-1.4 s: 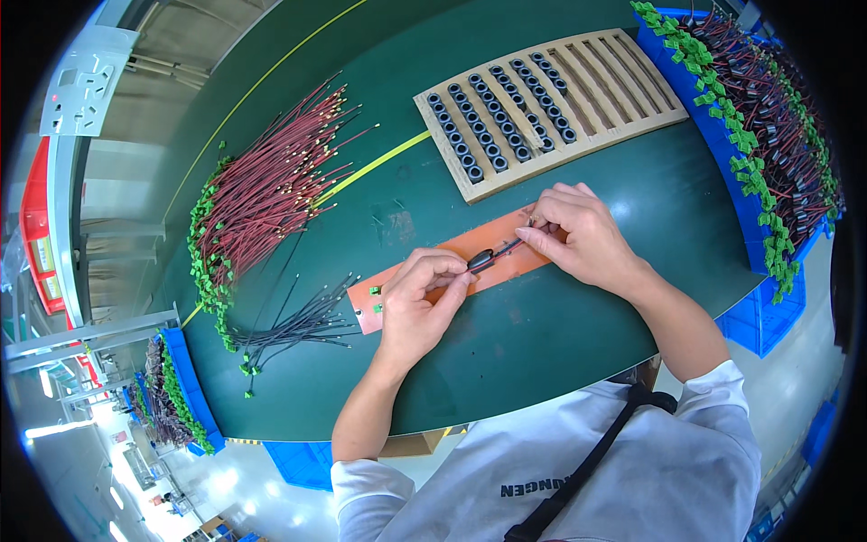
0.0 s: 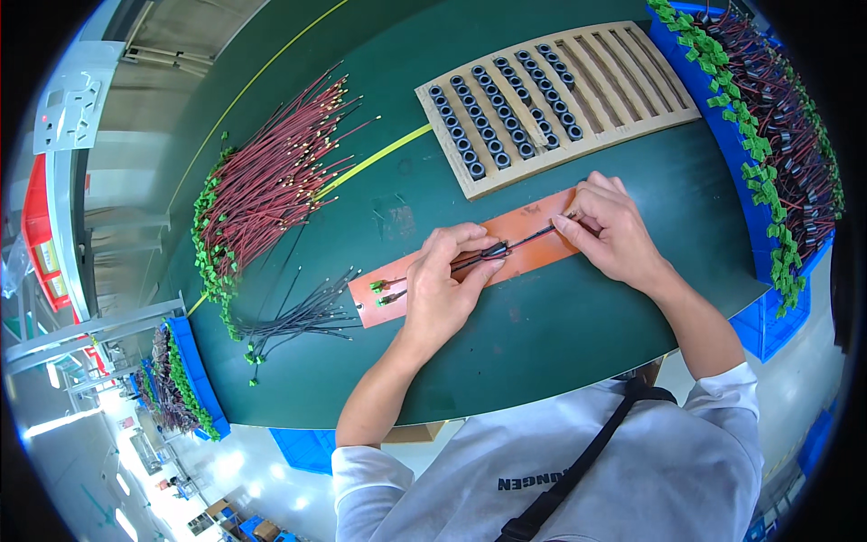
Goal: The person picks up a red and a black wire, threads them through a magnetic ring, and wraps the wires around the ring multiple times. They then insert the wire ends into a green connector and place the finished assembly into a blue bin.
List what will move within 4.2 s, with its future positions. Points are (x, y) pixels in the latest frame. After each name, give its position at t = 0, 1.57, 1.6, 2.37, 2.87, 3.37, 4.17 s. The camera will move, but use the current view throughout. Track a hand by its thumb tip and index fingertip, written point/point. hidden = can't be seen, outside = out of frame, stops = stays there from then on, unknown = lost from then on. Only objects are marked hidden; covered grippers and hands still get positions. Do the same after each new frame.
left hand: (492, 261)/(475, 234) (472, 259)/(470, 253) (473, 259)/(470, 252) (478, 260)/(482, 250) (466, 259)/(467, 251) (469, 264)/(471, 255) (482, 266)/(482, 249)
right hand: (560, 224)/(583, 229) (538, 243)/(549, 238) stops

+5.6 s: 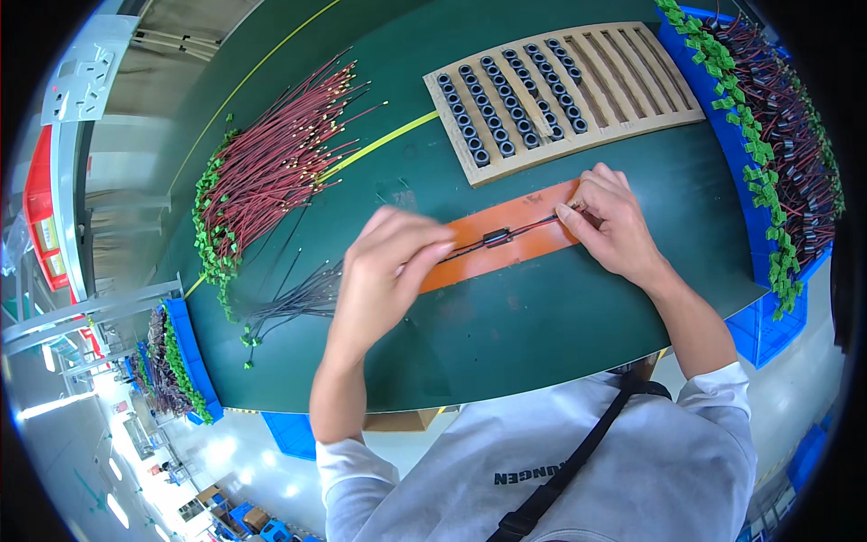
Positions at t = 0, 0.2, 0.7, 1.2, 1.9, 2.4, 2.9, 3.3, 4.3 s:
red and black wire assembly with magnetic ring and green connectors: (496, 237) (502, 232) (514, 231) (514, 229) (435, 281) (491, 283) (506, 299) (481, 288) (502, 294)
left hand: (445, 250)/(445, 238) (543, 203)/(542, 195) (546, 222)/(543, 231) (542, 219)/(538, 227) (436, 304)/(456, 246) (511, 294)/(496, 257) (523, 308)/(529, 274) (462, 267)/(500, 268) (501, 285)/(528, 277)
right hand: (563, 212)/(586, 219) (557, 212)/(579, 219) (557, 215)/(579, 222) (549, 208)/(572, 220) (469, 217)/(450, 190) (492, 231)/(483, 239) (519, 188)/(497, 199) (534, 196)/(510, 220) (498, 237)/(481, 220)

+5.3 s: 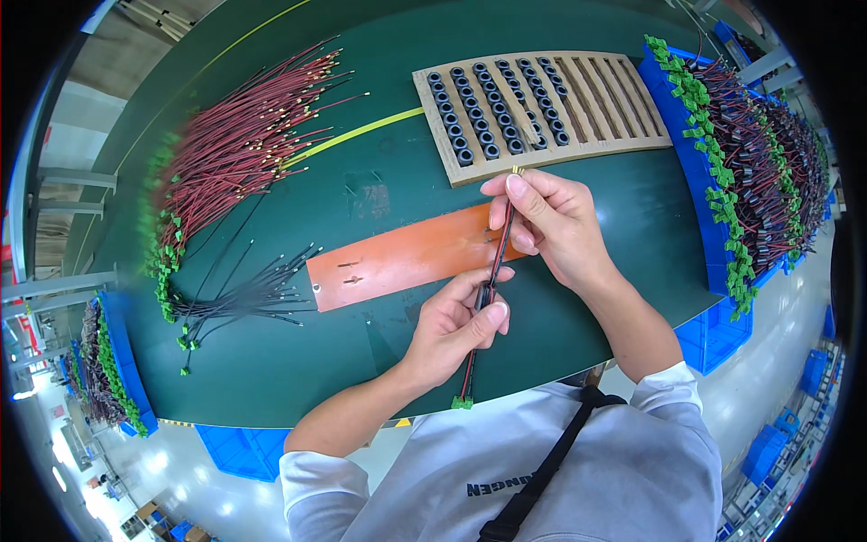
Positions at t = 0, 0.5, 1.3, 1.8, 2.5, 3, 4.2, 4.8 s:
red and black wire assembly with magnetic ring and green connectors: (485, 295) (484, 292) (495, 289) (554, 203) (549, 209) (549, 214) (539, 261) (499, 293)
left hand: (500, 307)/(507, 270) (496, 299)/(509, 271) (480, 286)/(509, 257) (523, 349)/(532, 326) (517, 356)/(534, 339) (520, 364)/(539, 346) (517, 350)/(500, 319) (498, 307)/(519, 283)

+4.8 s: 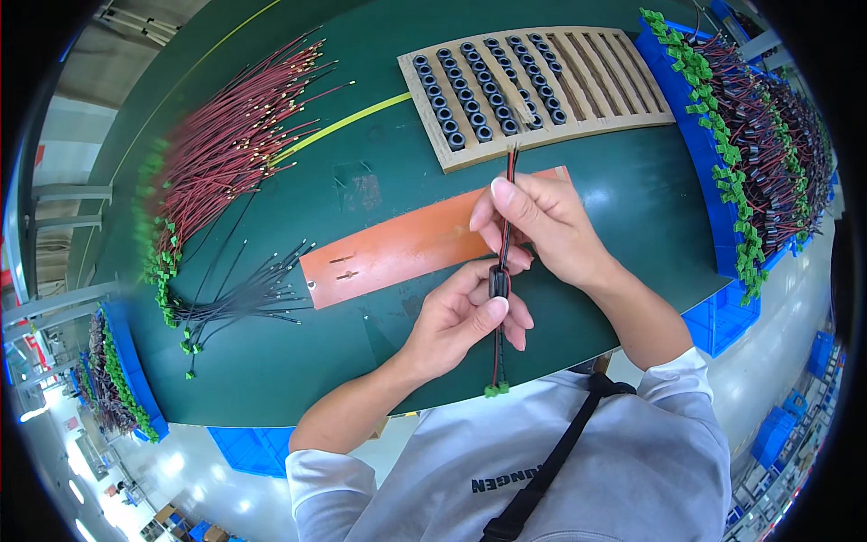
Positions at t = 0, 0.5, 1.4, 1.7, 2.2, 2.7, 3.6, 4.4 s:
red and black wire assembly with magnetic ring and green connectors: (499, 283) (494, 281) (492, 302) (491, 295) (489, 290) (479, 283) (481, 283) (490, 292)
left hand: (497, 298)/(520, 271) (472, 276)/(516, 267) (483, 281)/(519, 308) (476, 268)/(519, 283) (460, 262)/(507, 268) (456, 272)/(492, 267) (458, 260)/(494, 270) (485, 284)/(507, 280)
right hand: (499, 179)/(477, 228) (499, 175)/(477, 223) (476, 217)/(467, 261) (482, 190)/(468, 238) (493, 182)/(472, 232) (497, 175)/(474, 225) (518, 171)/(505, 223) (482, 208)/(459, 218)

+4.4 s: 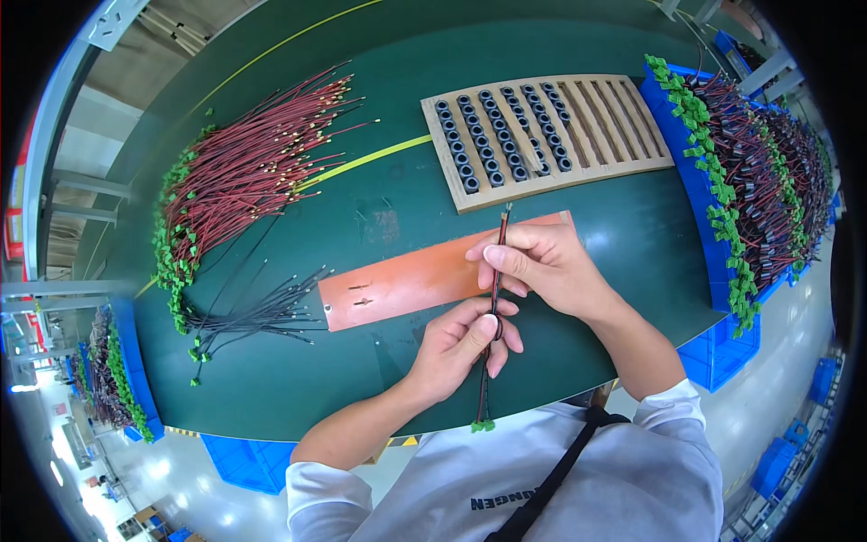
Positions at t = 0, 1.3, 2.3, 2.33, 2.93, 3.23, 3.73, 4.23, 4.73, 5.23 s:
red and black wire assembly with magnetic ring and green connectors: (493, 324) (489, 313) (546, 275) (545, 275) (543, 278) (566, 226) (561, 224) (567, 213) (729, 102) hidden
left hand: (488, 316)/(509, 313) (495, 317)/(509, 300) (508, 333)/(510, 341) (510, 335)/(512, 343) (514, 349)/(523, 309) (530, 377)/(542, 340) (529, 369)/(540, 351) (519, 362)/(532, 344) (520, 353)/(530, 340) (528, 357)/(537, 348)
right hand: (489, 247)/(468, 255) (515, 207)/(488, 229) (557, 192)/(540, 238) (559, 192)/(541, 238) (585, 199)/(549, 239) (597, 143)/(571, 175) (585, 142)/(564, 177) (599, 149)/(580, 178) (772, 95)/(763, 97) (771, 112)/(783, 110)

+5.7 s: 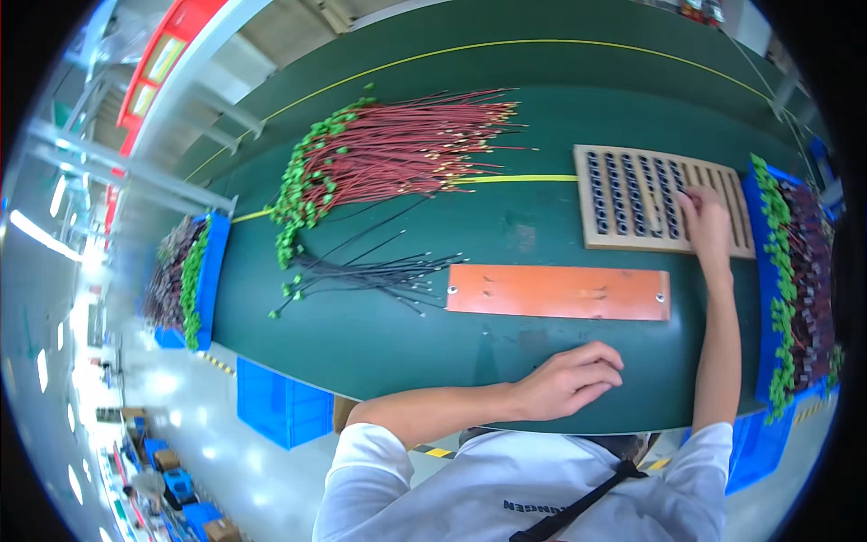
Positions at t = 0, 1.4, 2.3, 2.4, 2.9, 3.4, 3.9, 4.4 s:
red wire with green connector: hidden hidden (223, 182) (246, 180) (359, 208) (352, 220) (197, 205) (258, 184)
black wire with green connector: (373, 228) (373, 228) (373, 228) (373, 228) (373, 228) (355, 236) (227, 221) (290, 245)
left hand: (601, 388)/(613, 382) (385, 195)/(388, 188) (184, 174)/(184, 168) (227, 168)/(221, 155) (353, 218)/(362, 200) (368, 224)/(375, 215) (185, 190)/(188, 186) (274, 179)/(281, 164)
right hand: (676, 193)/(686, 189) (674, 184)/(674, 176) (677, 184)/(676, 178) (675, 184)/(674, 177) (672, 183)/(671, 177) (671, 184)/(670, 178) (667, 183)/(666, 175) (693, 182)/(692, 177)

